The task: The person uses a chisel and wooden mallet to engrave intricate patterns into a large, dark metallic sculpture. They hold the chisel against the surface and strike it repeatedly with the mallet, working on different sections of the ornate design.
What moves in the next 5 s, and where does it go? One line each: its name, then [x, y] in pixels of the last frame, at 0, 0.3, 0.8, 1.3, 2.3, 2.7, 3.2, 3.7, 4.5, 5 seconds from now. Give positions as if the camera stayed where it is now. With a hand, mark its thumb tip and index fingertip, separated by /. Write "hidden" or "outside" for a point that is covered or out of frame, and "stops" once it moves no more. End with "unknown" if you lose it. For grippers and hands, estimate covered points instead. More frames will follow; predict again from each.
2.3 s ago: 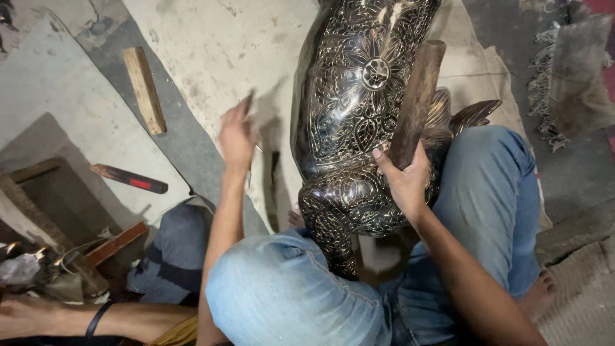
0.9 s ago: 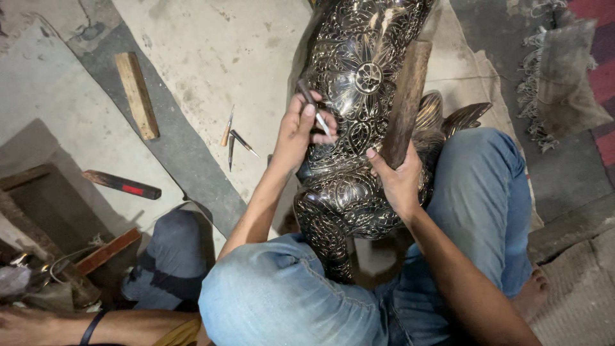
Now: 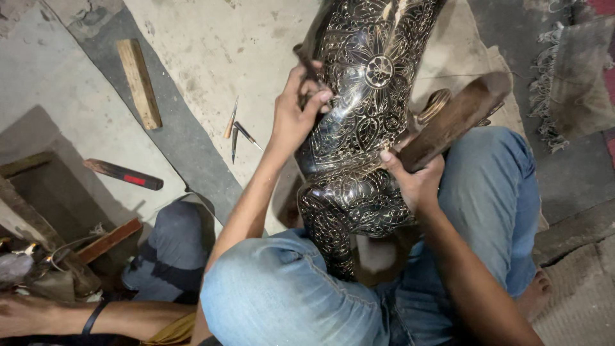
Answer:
wooden mallet stick: [452, 122] [421, 117] [436, 104] [421, 93] [406, 86] [378, 80] [380, 77] [367, 80] [370, 80] [428, 90]
dark steel chisel: [313, 73] [353, 62] [308, 78] [329, 125] [354, 107] [357, 107] [357, 107] [356, 109] [358, 111] [359, 116]
left hand: [328, 94]/[320, 65] [355, 88]/[349, 54] [324, 102]/[318, 75] [338, 136]/[335, 128] [354, 123]/[352, 101] [353, 122]/[354, 107] [349, 122]/[354, 106] [348, 124]/[350, 108] [349, 124]/[358, 117] [355, 131]/[352, 105]
right hand: [383, 155]/[398, 152] [374, 156]/[393, 151] [382, 150]/[396, 147] [398, 149]/[422, 132] [443, 140]/[445, 82] [454, 120]/[409, 65] [417, 124]/[400, 72] [420, 126]/[392, 89] [424, 127]/[396, 88] [435, 125]/[449, 85]

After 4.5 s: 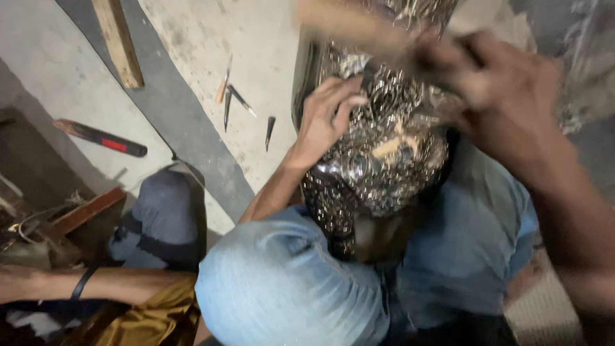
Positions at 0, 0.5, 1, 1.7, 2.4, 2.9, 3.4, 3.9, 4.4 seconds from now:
wooden mallet stick: [389, 40] [453, 57] [408, 62] [400, 52] [398, 63] [442, 55] [398, 76] [474, 63] [407, 70]
dark steel chisel: [367, 79] [368, 85] [368, 87] [370, 87] [368, 89] [374, 85] [377, 89] [380, 93] [376, 96]
left hand: [356, 94]/[367, 86] [362, 102]/[362, 72] [356, 100]/[362, 76] [360, 101]/[367, 82] [357, 99]/[366, 80] [358, 101]/[367, 79] [362, 106]/[369, 85] [366, 108]/[376, 85] [357, 104]/[374, 83]
right hand: [442, 100]/[420, 51] [453, 99]/[479, 51] [463, 118]/[467, 73] [457, 105]/[460, 35] [463, 101]/[439, 58] [451, 118]/[438, 78] [450, 115]/[438, 82] [454, 105]/[483, 50] [465, 114]/[447, 75]

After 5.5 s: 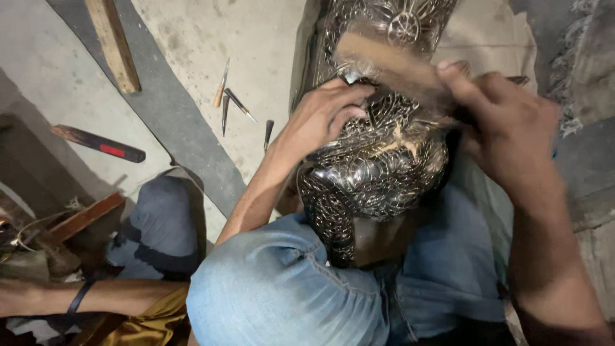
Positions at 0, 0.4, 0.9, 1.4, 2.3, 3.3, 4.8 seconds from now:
wooden mallet stick: [406, 73] [462, 58] [458, 61] [460, 59] [466, 74] [452, 59] [413, 75]
left hand: [364, 110]/[369, 89] [360, 107]/[370, 85] [364, 108]/[373, 89] [363, 107]/[373, 85] [365, 110]/[374, 89] [351, 102]/[371, 86] [362, 107]/[370, 87]
right hand: [471, 125]/[447, 83] [478, 112]/[507, 53] [469, 111]/[474, 95] [474, 110]/[491, 63] [470, 117]/[481, 75] [477, 118]/[485, 87] [474, 129]/[455, 76]

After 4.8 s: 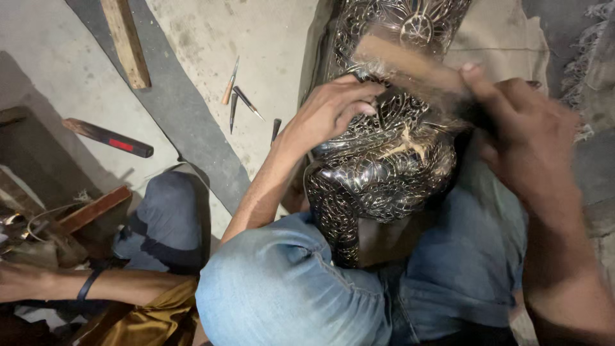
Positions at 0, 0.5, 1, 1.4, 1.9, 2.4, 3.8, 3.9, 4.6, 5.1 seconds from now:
wooden mallet stick: [423, 77] [489, 59] [419, 69] [451, 65] [502, 64] [475, 71] [403, 79] [466, 50] [437, 49] [399, 74]
dark steel chisel: [381, 99] [382, 96] [383, 98] [384, 97] [386, 99] [368, 93] [368, 100] stops
left hand: [370, 108]/[379, 89] [362, 101]/[381, 85] [375, 109]/[384, 89] [355, 103]/[382, 85] [372, 107]/[383, 87] [362, 110]/[363, 85] stops
right hand: [483, 133]/[466, 79] [488, 110]/[508, 58] [485, 126]/[481, 82] [495, 124]/[502, 64] [482, 129]/[465, 78] [467, 127]/[501, 97] [476, 122]/[444, 70] [469, 102]/[472, 46] [476, 95]/[468, 84] [479, 108]/[440, 74]

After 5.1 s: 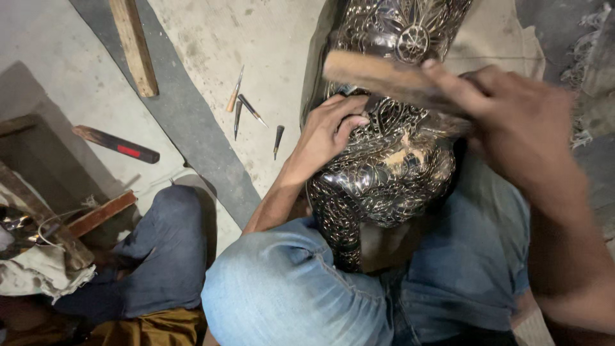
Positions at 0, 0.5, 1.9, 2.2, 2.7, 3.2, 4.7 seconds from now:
wooden mallet stick: [399, 82] [399, 82] [396, 80] [457, 51] [461, 57] [430, 50] [430, 56]
right hand: [477, 114]/[438, 81] [467, 112]/[444, 71] [466, 96]/[433, 62] [464, 113]/[426, 81] [458, 99]/[492, 34] [474, 113]/[442, 66] [449, 120]/[412, 78]

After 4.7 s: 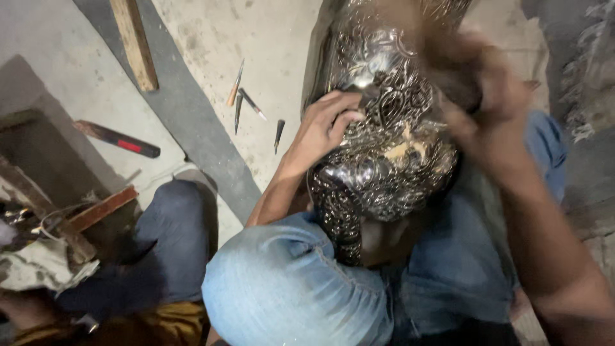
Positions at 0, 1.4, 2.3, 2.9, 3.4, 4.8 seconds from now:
wooden mallet stick: [432, 48] [465, 78] [410, 75] [440, 50] [393, 88] [396, 77]
right hand: [451, 113]/[414, 71] [455, 127]/[490, 106] [466, 122]/[446, 87] [449, 107]/[468, 59] [462, 119]/[423, 72] [449, 103]/[443, 67]

